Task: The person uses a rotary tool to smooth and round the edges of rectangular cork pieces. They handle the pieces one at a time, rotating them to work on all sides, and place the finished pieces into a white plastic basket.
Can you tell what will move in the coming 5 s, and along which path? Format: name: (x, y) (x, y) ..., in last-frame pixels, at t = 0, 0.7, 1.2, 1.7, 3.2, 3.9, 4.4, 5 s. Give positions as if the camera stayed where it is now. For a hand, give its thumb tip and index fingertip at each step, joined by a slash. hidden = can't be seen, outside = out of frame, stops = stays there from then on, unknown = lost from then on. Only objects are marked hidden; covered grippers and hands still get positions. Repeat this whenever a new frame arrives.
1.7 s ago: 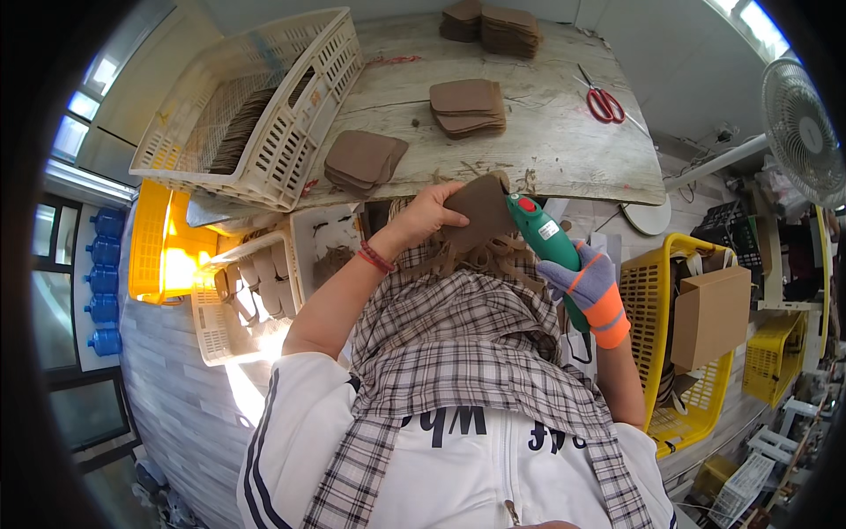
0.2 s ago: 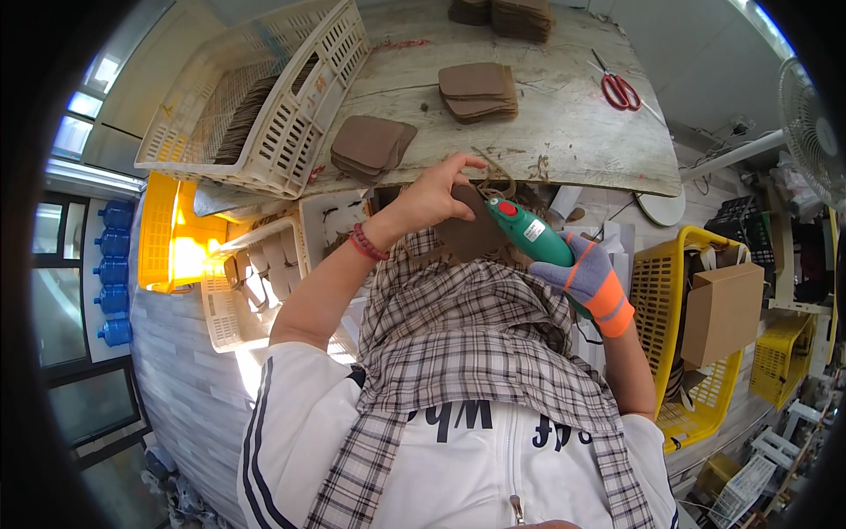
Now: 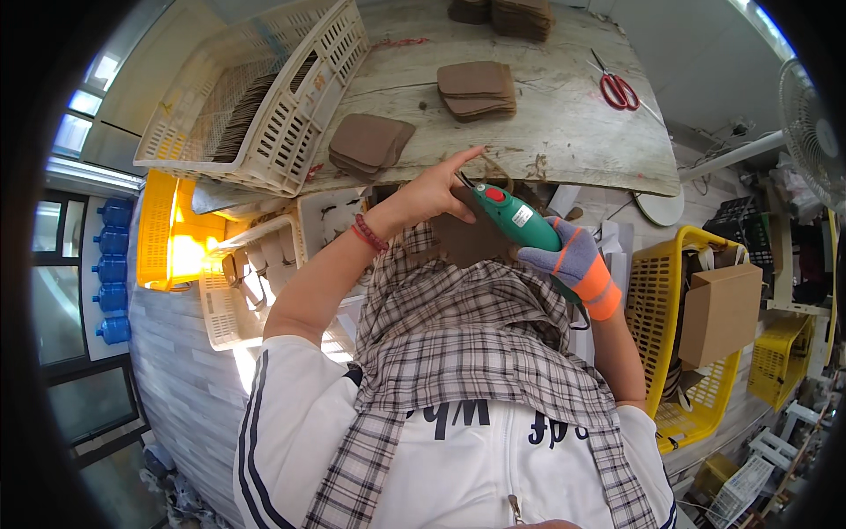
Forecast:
green electric cutter: (525, 226) (548, 229) (553, 222) (557, 222) (572, 200) (594, 221) (569, 225) (549, 237)
brown cork piece: (467, 231) (448, 152) (434, 151) (361, 136) stops
brown cork piece: (471, 78) (471, 78) (471, 78) (471, 78) (495, 102) (500, 151) (493, 195) (456, 188)
left hand: (469, 214)/(483, 153) (425, 156)/(417, 145) (409, 151)/(402, 138) (394, 88)/(392, 72) (500, 118)/(492, 104) (489, 165)/(494, 137) (478, 202)/(488, 176) (450, 170)/(451, 159)
right hand: (524, 254)/(534, 236) (536, 249)/(547, 240) (538, 243)/(552, 233) (546, 243)/(556, 237) (556, 218)/(565, 213) (581, 247)/(589, 234) (558, 254)/(568, 236) (544, 266)/(553, 251)

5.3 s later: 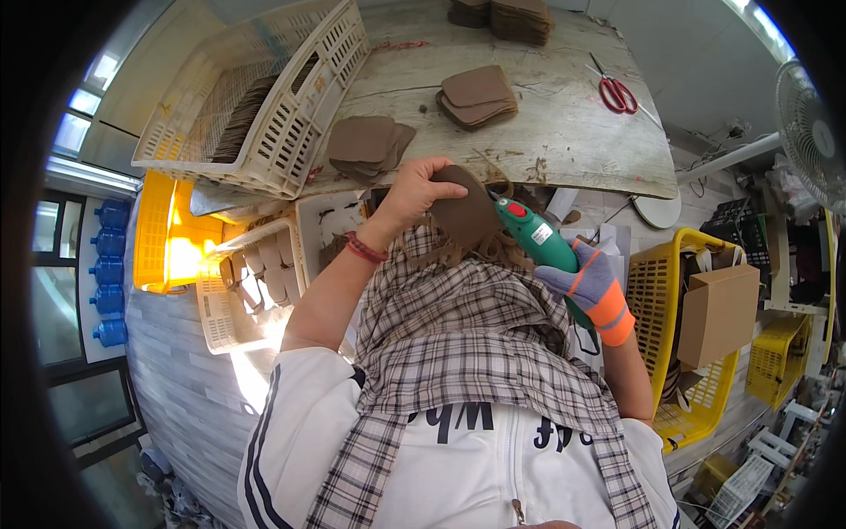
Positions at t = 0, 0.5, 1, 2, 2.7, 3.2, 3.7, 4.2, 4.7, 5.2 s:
green electric cutter: (542, 243) (522, 229) (549, 227) (557, 210) (575, 205) (594, 200) (579, 233) (566, 233) (548, 244) (525, 230)
brown cork piece: (463, 205) (457, 231) (360, 136) stops
brown cork piece: (475, 86) (475, 86) (475, 86) (462, 94) (502, 109) (520, 149) (498, 175) (476, 200) (464, 204) (468, 231)
left hand: (464, 191)/(464, 182) (454, 207)/(459, 194) (386, 96)/(376, 74) (464, 109)/(453, 99) (506, 130)/(494, 111) (512, 170)/(510, 144) (480, 190)/(490, 161) (460, 194)/(463, 177) (459, 186)/(459, 174) (468, 213)/(481, 172)
right hand: (536, 273)/(550, 255) (518, 258)/(527, 242) (543, 249)/(550, 242) (545, 229)/(554, 223) (557, 223)/(567, 217) (582, 225)/(588, 219) (572, 262)/(583, 245) (559, 262)/(568, 251) (544, 273)/(555, 259) (521, 259)/(535, 241)

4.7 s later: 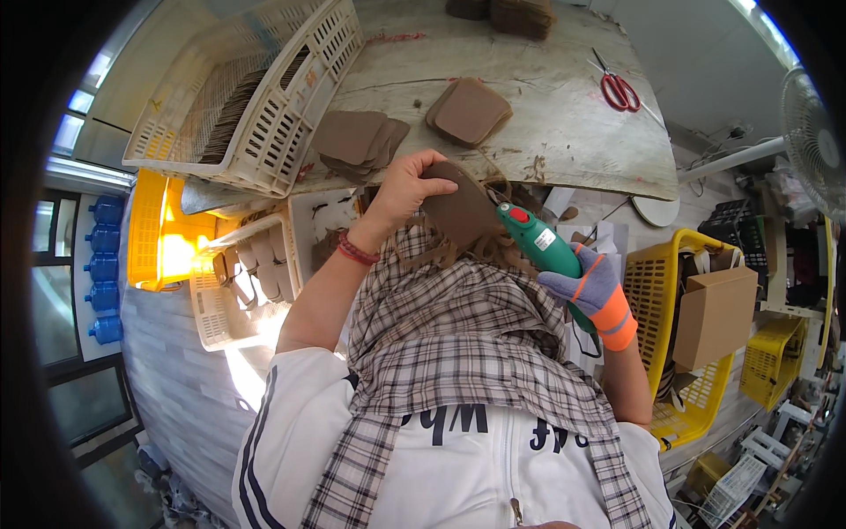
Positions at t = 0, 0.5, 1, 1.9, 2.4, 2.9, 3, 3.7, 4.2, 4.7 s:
green electric cutter: (545, 247) (522, 233) (558, 228) (555, 235) (567, 209) (572, 208) (573, 205) (586, 237) (562, 234) (549, 246)
brown cork piece: (459, 205) (463, 234) (348, 135) stops
brown cork piece: (471, 110) (471, 110) (471, 110) (488, 108) (475, 91) (495, 114) (504, 126) (494, 168) (484, 205) (447, 193)
left hand: (453, 186)/(454, 173) (463, 214)/(476, 171) (389, 109)/(373, 89) (472, 125)/(455, 113) (478, 111)/(470, 99) (500, 134)/(495, 118) (505, 144)/(502, 127) (475, 181)/(483, 150) (467, 212)/(477, 187) (436, 179)/(440, 165)
right hand: (540, 277)/(552, 262) (517, 263)/(532, 243) (547, 255)/(557, 244) (546, 255)/(555, 250) (552, 230)/(558, 223) (555, 229)/(563, 221) (558, 225)/(566, 220) (575, 265)/(584, 244) (551, 263)/(561, 247) (543, 277)/(553, 260)

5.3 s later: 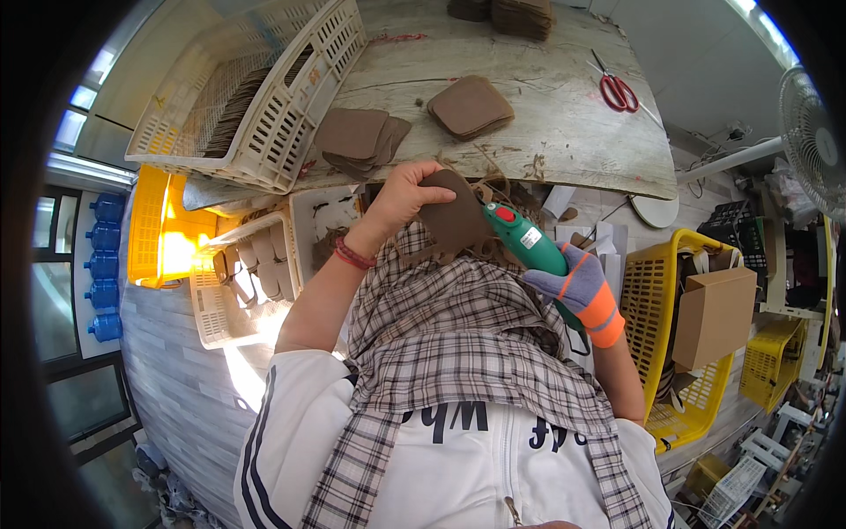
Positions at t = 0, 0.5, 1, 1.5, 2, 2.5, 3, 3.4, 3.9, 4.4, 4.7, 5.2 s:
green electric cutter: (531, 247) (520, 223) (552, 225) (556, 225) (571, 203) (583, 193) (597, 219) (577, 233) (563, 229) (550, 240) (541, 242) (521, 226)
brown cork piece: (455, 212) (421, 188) (352, 131) stops
brown cork piece: (469, 104) (469, 104) (469, 104) (489, 98) (492, 91) (519, 127) (507, 147) (494, 169) (481, 197) (454, 187) (456, 196) (458, 228)
left hand: (452, 195)/(454, 186) (407, 165)/(413, 151) (449, 114)/(438, 91) (472, 112)/(459, 104) (491, 108)/(481, 93) (514, 145)/(510, 123) (488, 160)/(494, 131) (473, 179)/(486, 153) (465, 193)/(470, 175) (446, 170)/(448, 158) (453, 184)/(453, 172) (461, 208)/(466, 192)
right hand: (527, 276)/(538, 260) (512, 252)/(522, 237) (543, 247)/(551, 242) (548, 246)/(555, 240) (556, 222)/(562, 219) (569, 214)/(575, 211) (586, 243)/(592, 234) (566, 259)/(576, 241) (555, 255)/(562, 244) (545, 269)/(553, 254) (535, 271)/(547, 257) (517, 255)/(525, 238)

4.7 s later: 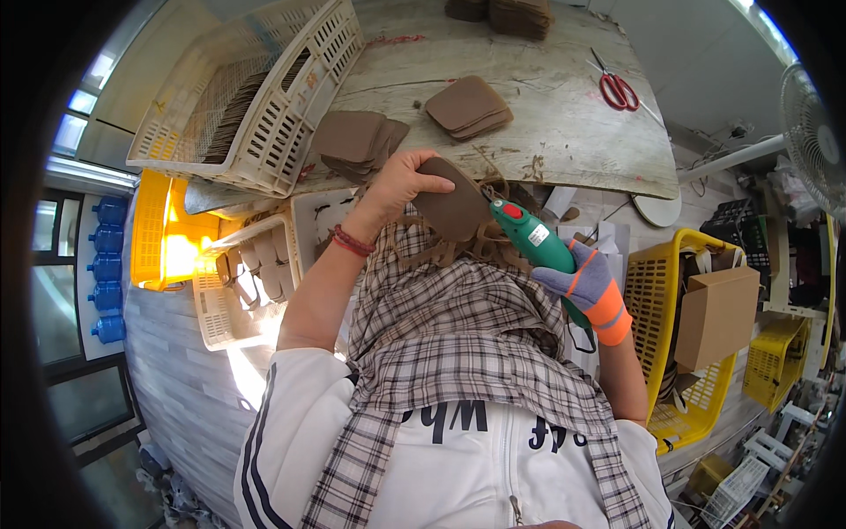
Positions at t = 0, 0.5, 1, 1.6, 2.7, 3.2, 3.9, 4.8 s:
green electric cutter: (539, 243) (519, 228) (553, 228) (551, 232) (586, 198) (592, 226) (567, 231) (531, 234)
brown cork piece: (451, 200) (454, 232) (349, 135) stops
brown cork piece: (465, 102) (465, 102) (465, 102) (480, 102) (528, 137) (507, 157) (475, 196) (464, 226)
left hand: (450, 186)/(451, 174) (459, 210)/(464, 194) (366, 100)/(358, 80) (459, 113)/(441, 100) (524, 153)/(517, 135) (492, 171)/(496, 144) (462, 191)/(470, 168) (467, 211)/(473, 200)
right hand: (533, 273)/(546, 259) (515, 257)/(524, 240) (544, 252)/(552, 243) (543, 252)/(552, 247) (572, 218)/(578, 216) (580, 252)/(588, 239) (559, 257)/(567, 244) (526, 263)/(537, 247)

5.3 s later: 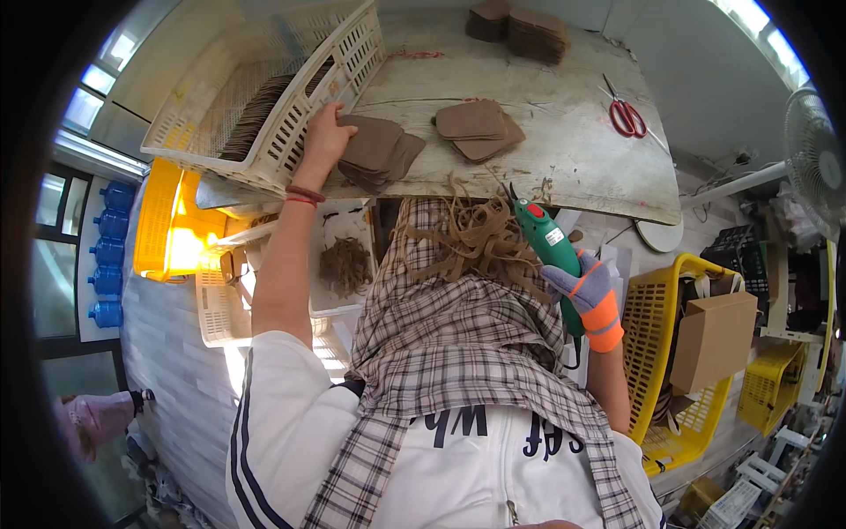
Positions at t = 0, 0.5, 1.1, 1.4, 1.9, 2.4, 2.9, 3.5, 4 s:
green electric cutter: (553, 245) (562, 255) (567, 235) (570, 231) (584, 224) (590, 250) (574, 251) (566, 259) (557, 265)
brown cork piece: (469, 120) (475, 119) (490, 128) (504, 136) (524, 174) (510, 189) (506, 225) (474, 203) (476, 220)
left hand: (349, 121)/(342, 103) (457, 126)/(448, 107) (493, 141)/(485, 127) (508, 151)/(496, 134) (528, 192)/(524, 170) (498, 203)/(507, 171) (493, 231)/(506, 210) (471, 190)/(470, 178) (477, 209)/(478, 197)
right hand: (544, 270)/(552, 260) (553, 277)/(561, 274) (554, 251)/(561, 248) (557, 248)/(564, 247) (570, 241)/(577, 239) (580, 276)/(588, 266) (564, 273)/(574, 264) (559, 283)/(568, 271) (551, 293)/(563, 276)

